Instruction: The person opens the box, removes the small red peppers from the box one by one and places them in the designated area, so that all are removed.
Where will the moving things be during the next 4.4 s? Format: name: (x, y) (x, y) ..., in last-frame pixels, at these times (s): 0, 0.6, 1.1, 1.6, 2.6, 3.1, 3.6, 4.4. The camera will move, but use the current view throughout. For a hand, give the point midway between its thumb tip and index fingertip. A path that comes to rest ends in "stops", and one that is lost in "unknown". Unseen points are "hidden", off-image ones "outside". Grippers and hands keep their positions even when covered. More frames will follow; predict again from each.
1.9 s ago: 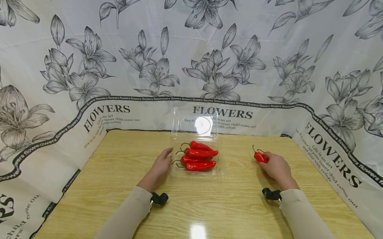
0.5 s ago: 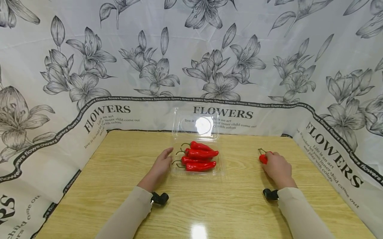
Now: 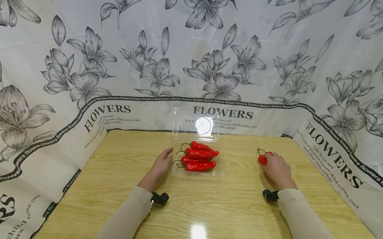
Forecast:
red pepper: (263, 161) (262, 160) (267, 165) (275, 172) stops
right hand: (268, 160) (266, 160) (253, 154) (242, 150) (220, 149) (212, 152) (208, 154) (205, 155)

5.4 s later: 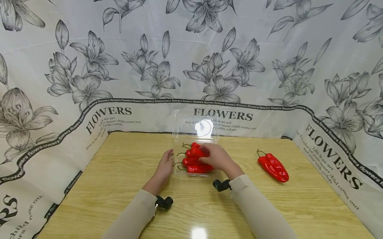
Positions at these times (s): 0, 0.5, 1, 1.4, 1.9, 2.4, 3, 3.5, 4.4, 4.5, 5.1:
red pepper: (201, 153) (202, 151) (209, 149) (218, 146) (231, 145) (246, 147) (261, 148) (271, 149) (284, 155) (285, 157) (290, 161)
right hand: (205, 155) (206, 152) (213, 149) (223, 148) (235, 146) (250, 148) (265, 148) (274, 149) (287, 157) (288, 158) (295, 163)

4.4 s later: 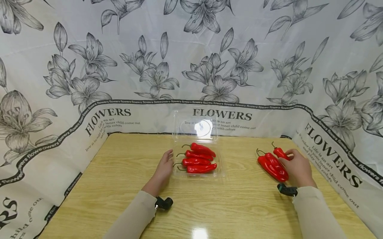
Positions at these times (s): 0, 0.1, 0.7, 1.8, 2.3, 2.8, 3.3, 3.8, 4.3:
red pepper: (283, 155) (284, 156) (289, 161) (286, 162) (285, 162) (282, 160) (285, 163) (290, 168) (290, 168)
right hand: (287, 156) (288, 157) (295, 162) (295, 162) (291, 162) (289, 160) (275, 152) (261, 149) (249, 145)

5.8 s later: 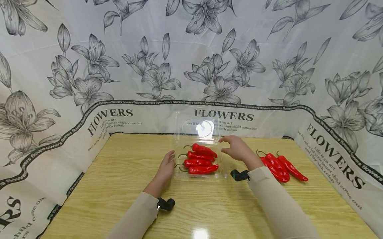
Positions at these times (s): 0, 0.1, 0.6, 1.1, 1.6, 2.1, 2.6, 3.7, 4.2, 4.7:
right hand: (226, 146) (224, 146) (219, 147) (214, 148) (210, 149) (208, 149) (208, 150) (208, 148) (208, 146) (212, 145)

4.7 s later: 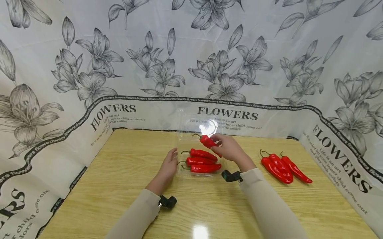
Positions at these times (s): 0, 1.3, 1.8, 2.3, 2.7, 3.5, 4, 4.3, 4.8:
red pepper: (211, 144) (231, 148) (239, 151) (244, 156) (249, 159) (266, 161) (276, 162) (279, 163) (280, 164)
right hand: (216, 144) (236, 145) (244, 147) (251, 151) (256, 153) (272, 155) (282, 156) (285, 157) (287, 159)

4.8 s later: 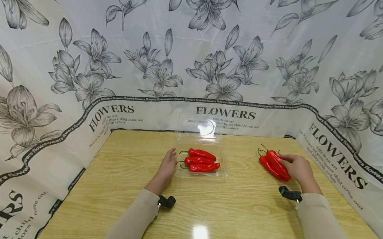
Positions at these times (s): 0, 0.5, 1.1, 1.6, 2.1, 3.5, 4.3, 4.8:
right hand: (285, 158) (287, 158) (286, 158) (284, 153) (268, 149) (231, 152) (220, 156) (215, 160)

